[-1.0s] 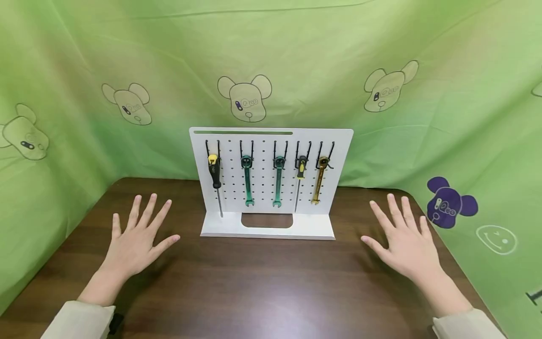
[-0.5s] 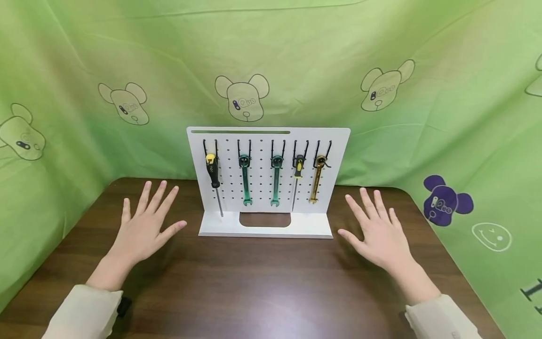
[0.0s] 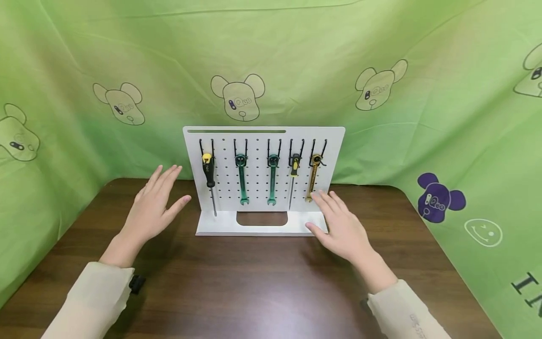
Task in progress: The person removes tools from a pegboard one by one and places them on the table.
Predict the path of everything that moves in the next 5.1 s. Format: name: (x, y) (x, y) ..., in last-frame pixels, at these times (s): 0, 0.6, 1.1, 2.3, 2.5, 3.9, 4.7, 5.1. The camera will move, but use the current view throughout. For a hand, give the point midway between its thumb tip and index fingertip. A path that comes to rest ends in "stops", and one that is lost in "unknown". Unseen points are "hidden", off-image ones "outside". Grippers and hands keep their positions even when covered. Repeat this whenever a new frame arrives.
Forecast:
large black and yellow screwdriver: (211, 186) (211, 186) (211, 186) (213, 186) (212, 188) (211, 193) (209, 196) (209, 197)
left hand: (201, 181) (209, 169) (214, 166) (219, 163) (219, 163) (220, 168) stops
right hand: (324, 209) (281, 212) (252, 210) (231, 213) (228, 216) (229, 221) (226, 228) (224, 230)

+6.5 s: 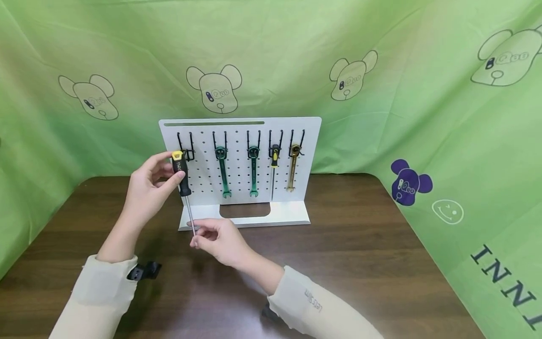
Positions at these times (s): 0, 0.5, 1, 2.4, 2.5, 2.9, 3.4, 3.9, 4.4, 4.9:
large black and yellow screwdriver: (185, 195) (185, 211) (188, 231) (194, 261) stops
left hand: (194, 164) (197, 180) (203, 201) (212, 234) (212, 234) (212, 235) (210, 235) (205, 217) (208, 184) (225, 168)
right hand: (205, 233) (202, 253) (204, 275) (207, 300) (207, 300) (208, 297) (219, 278) (238, 243) (252, 212) (250, 199)

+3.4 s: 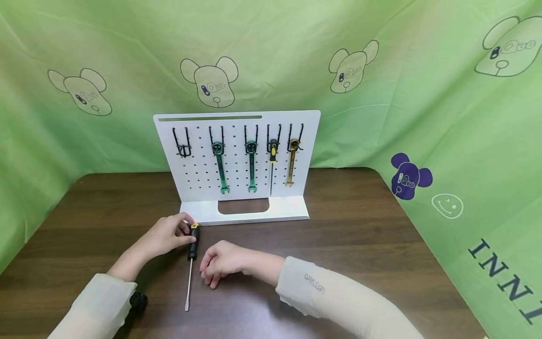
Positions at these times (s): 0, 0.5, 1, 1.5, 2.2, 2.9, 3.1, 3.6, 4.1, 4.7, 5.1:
green combination wrench: (221, 169) (221, 169) (221, 169) (221, 169) (221, 169) (221, 173) (221, 174) (222, 175) (222, 177) stops
left hand: (208, 232) (203, 214) (206, 181) (222, 165) (229, 160) stops
right hand: (218, 275) (237, 239) (250, 208) (248, 195) (242, 193) (239, 199) (239, 200) (240, 201) (242, 201) (241, 203) (241, 206)

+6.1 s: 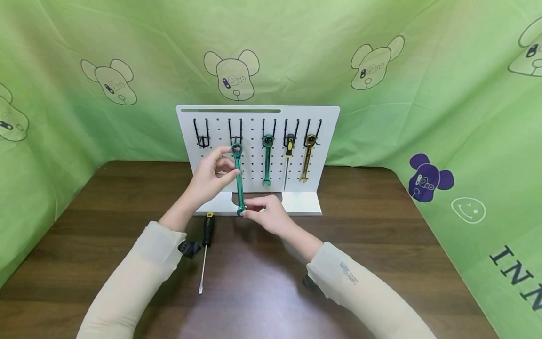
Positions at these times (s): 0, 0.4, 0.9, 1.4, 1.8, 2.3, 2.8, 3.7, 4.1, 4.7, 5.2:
green combination wrench: (239, 180) (237, 186) (240, 197) (239, 207) (242, 219) (242, 229) (243, 239) (242, 249) stops
left hand: (251, 160) (250, 166) (251, 175) (252, 180) (254, 191) (255, 201) (255, 213) (255, 223) (255, 224) (255, 224) (253, 210)
right hand: (255, 209) (253, 217) (255, 231) (256, 245) (261, 255) (261, 263) (261, 274) (261, 279) (261, 279) (263, 274) (279, 238)

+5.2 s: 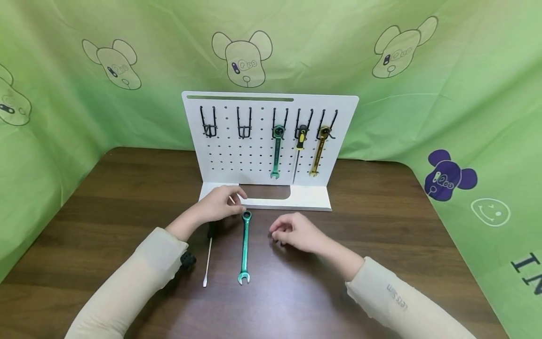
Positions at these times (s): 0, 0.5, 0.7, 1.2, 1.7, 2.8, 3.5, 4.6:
green combination wrench: (277, 152) (277, 152) (277, 152) (277, 152) (276, 153) (277, 160) (278, 163) (281, 168)
left hand: (261, 204) (266, 169) (270, 157) (284, 144) (287, 143) (292, 143) (293, 142) (295, 146)
right hand: (287, 235) (299, 188) (299, 182) (292, 175) (290, 175) (288, 184) (288, 186) (291, 192)

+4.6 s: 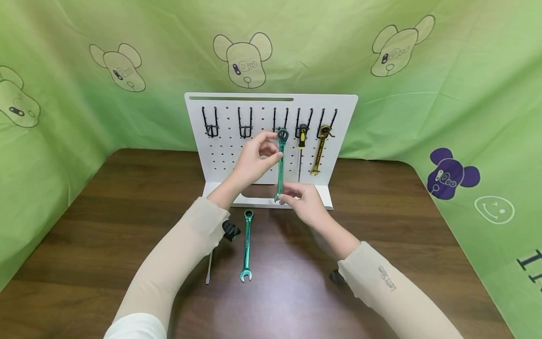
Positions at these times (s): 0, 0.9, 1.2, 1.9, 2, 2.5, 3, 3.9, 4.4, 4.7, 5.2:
green combination wrench: (281, 167) (281, 173) (280, 179) (277, 198) (276, 198) (274, 209) (274, 221) (277, 235) (276, 236) (276, 238) (276, 245)
left hand: (295, 145) (296, 152) (294, 158) (291, 173) (290, 173) (290, 180) (290, 190) (293, 205) (292, 206) (291, 207) (290, 214)
right hand: (292, 191) (291, 200) (291, 207) (288, 226) (288, 227) (287, 239) (289, 253) (295, 267) (294, 267) (294, 267) (295, 272)

